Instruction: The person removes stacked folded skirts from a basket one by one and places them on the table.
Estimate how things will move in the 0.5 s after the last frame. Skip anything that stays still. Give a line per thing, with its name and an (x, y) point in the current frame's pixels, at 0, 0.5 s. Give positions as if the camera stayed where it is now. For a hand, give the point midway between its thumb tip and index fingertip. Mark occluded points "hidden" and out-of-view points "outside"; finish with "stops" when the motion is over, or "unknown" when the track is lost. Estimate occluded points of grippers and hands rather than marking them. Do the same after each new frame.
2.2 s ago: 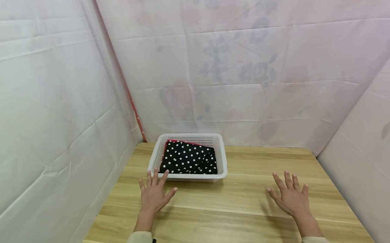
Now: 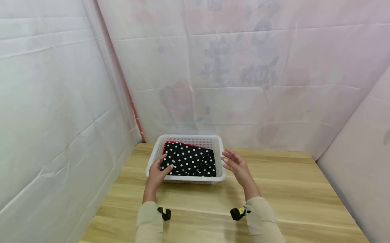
right hand: (230, 156) (213, 157)

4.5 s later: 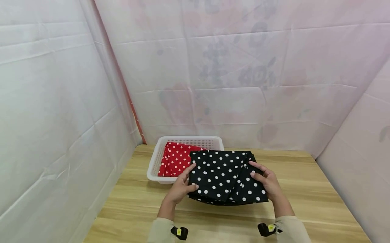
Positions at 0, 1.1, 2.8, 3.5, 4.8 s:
black polka-dot folded skirt: (225, 177) (260, 175) (264, 178) stops
left hand: (200, 176) (240, 175) (254, 179) (239, 177) (194, 162)
right hand: (255, 169) (295, 172) (294, 175) (278, 179) (228, 159)

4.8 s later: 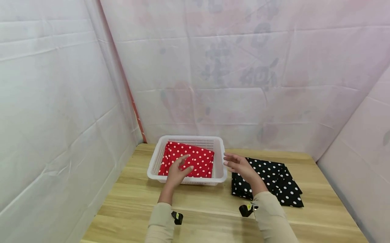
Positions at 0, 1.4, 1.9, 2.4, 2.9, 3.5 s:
left hand: (194, 162) (177, 165) (177, 163) (175, 162) (175, 163) (173, 156)
right hand: (229, 160) (209, 168) (207, 165) (206, 163) (206, 160) (210, 153)

